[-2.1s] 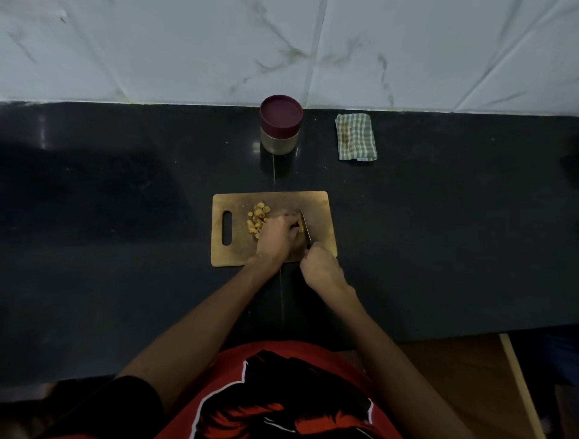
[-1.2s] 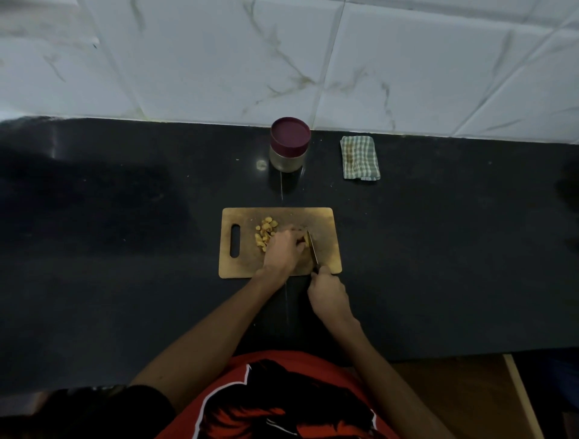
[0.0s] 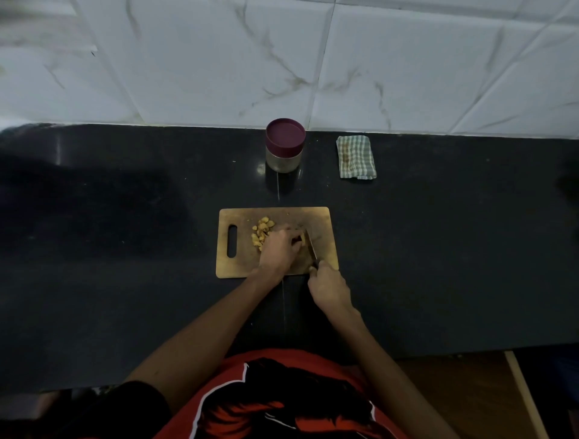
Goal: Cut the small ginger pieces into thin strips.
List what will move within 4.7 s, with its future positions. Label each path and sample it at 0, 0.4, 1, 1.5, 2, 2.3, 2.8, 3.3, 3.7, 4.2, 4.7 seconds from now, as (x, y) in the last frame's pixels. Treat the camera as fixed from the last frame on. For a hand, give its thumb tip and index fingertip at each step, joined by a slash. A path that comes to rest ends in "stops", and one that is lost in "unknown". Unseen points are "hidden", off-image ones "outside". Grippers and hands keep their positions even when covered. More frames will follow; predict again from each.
small kitchen knife with black handle: (314, 256) (322, 257) (318, 265) (329, 257) (324, 263) (323, 260) (312, 256) stops
right hand: (312, 268)/(313, 268) (318, 260)/(317, 267) (319, 273)/(318, 280) (326, 264)/(325, 272) (324, 266)/(321, 283) (321, 267)/(316, 278) (308, 263)/(308, 269) (309, 257)/(310, 265) (307, 269)/(309, 272) stops

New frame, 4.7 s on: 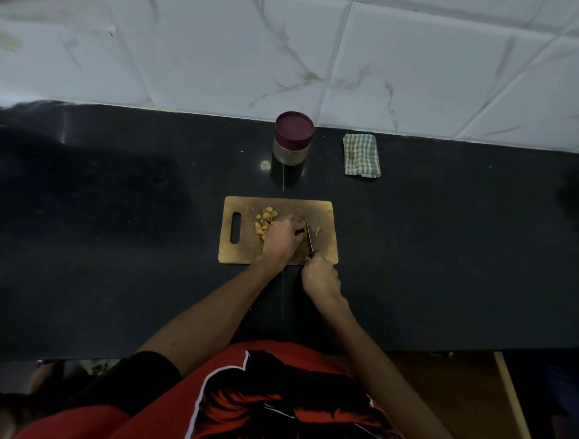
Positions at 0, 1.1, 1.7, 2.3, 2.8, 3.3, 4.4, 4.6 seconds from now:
small kitchen knife with black handle: (311, 249) (323, 248) (325, 243) (326, 247) (313, 247) stops
right hand: (309, 258)/(312, 261) (320, 256)/(321, 261) (318, 250)/(320, 256) (320, 254)/(323, 257) (309, 252)/(309, 260) (308, 253)/(307, 261) (309, 259)/(312, 263) (310, 258)/(312, 262)

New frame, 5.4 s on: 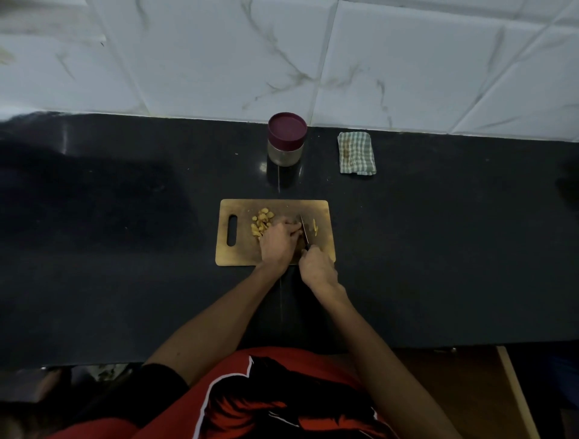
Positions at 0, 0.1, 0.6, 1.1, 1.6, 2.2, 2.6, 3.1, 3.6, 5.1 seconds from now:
small kitchen knife with black handle: (307, 242) (308, 246) (318, 249) (319, 246) (310, 246) (311, 246) (310, 246) (308, 243) (318, 253) (314, 250)
right hand: (304, 249)/(307, 254) (307, 256)/(309, 260) (314, 256)/(316, 260) (314, 252)/(315, 258) (306, 253)/(305, 262) (306, 251)/(306, 261) (306, 251)/(305, 263) (305, 255)/(305, 265) (314, 259)/(314, 265) (310, 257)/(310, 266)

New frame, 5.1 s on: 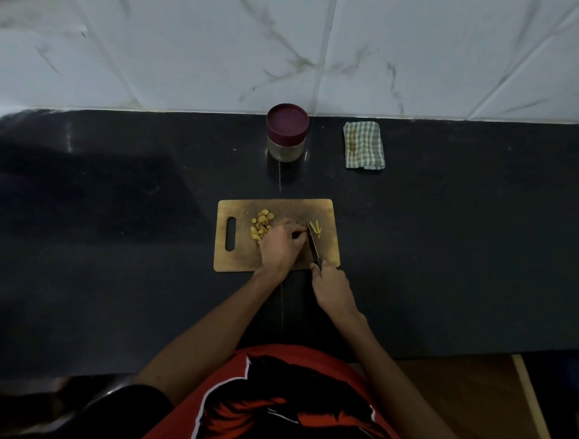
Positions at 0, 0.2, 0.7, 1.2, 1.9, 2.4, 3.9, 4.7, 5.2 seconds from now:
small kitchen knife with black handle: (317, 254) (315, 254) (315, 250) (315, 246) (312, 246) (316, 272) (311, 246) (313, 251) (313, 252)
right hand: (312, 262)/(313, 272) (311, 261)/(312, 271) (312, 257)/(311, 267) (309, 248)/(308, 257) (307, 253)/(305, 263) (310, 279)/(313, 293) (309, 253)/(312, 260) (310, 261)/(313, 265) (311, 262)/(314, 266)

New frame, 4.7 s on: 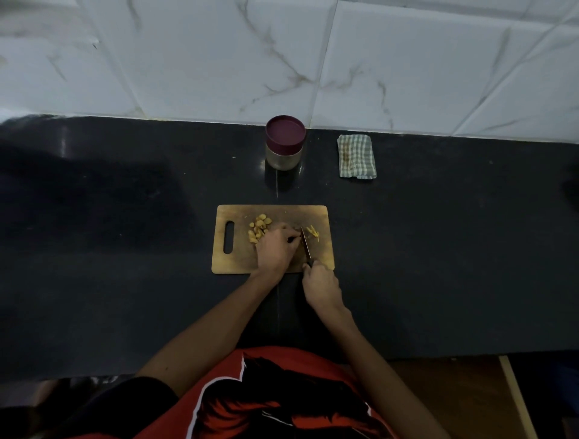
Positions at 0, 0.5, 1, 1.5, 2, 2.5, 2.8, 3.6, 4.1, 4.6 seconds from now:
small kitchen knife with black handle: (308, 254) (309, 255) (310, 253) (310, 254) (309, 253) (310, 254) (314, 255) (321, 254) (324, 257) (319, 253)
left hand: (298, 236)/(299, 232) (297, 236)/(300, 230) (305, 235)/(302, 230) (304, 239)/(297, 239) (302, 237)/(299, 236) (297, 242)/(297, 241) (295, 235)/(300, 230) (287, 232)/(296, 223) (296, 238)/(312, 226) (260, 227)/(273, 213)
right hand: (306, 263)/(308, 269) (307, 265)/(310, 269) (306, 263)/(307, 269) (305, 263)/(307, 269) (307, 261)/(308, 266) (306, 261)/(308, 268) (309, 262)/(310, 270) (316, 259)/(319, 268) (320, 261)/(326, 264) (319, 256)/(316, 271)

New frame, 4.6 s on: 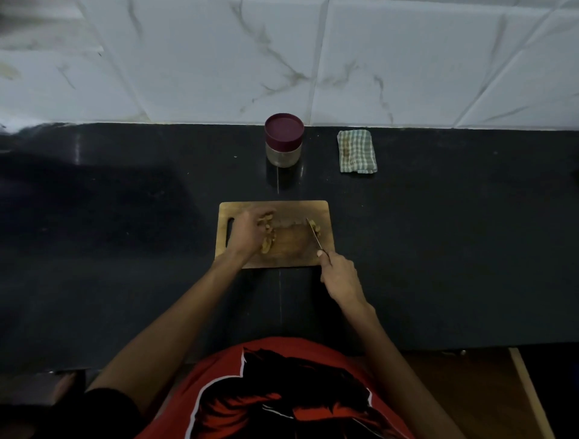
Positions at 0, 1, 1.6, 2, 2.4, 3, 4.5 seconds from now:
small kitchen knife with black handle: (320, 246) (304, 238) (304, 238) (304, 239) (304, 239) (304, 239) (312, 250)
ginger slice: hidden hidden (255, 232) (254, 232) (254, 231) (248, 216) (290, 233)
left hand: (261, 222)/(274, 208) (264, 240)/(262, 241) (251, 229)/(252, 231) (249, 230)/(250, 228) (254, 229)/(257, 234) (243, 217)/(247, 215) (285, 231)/(289, 222)
right hand: (319, 249)/(318, 265) (305, 243)/(300, 249) (306, 243)/(300, 249) (305, 243)/(301, 250) (306, 243)/(301, 250) (306, 243)/(300, 249) (313, 255)/(308, 262)

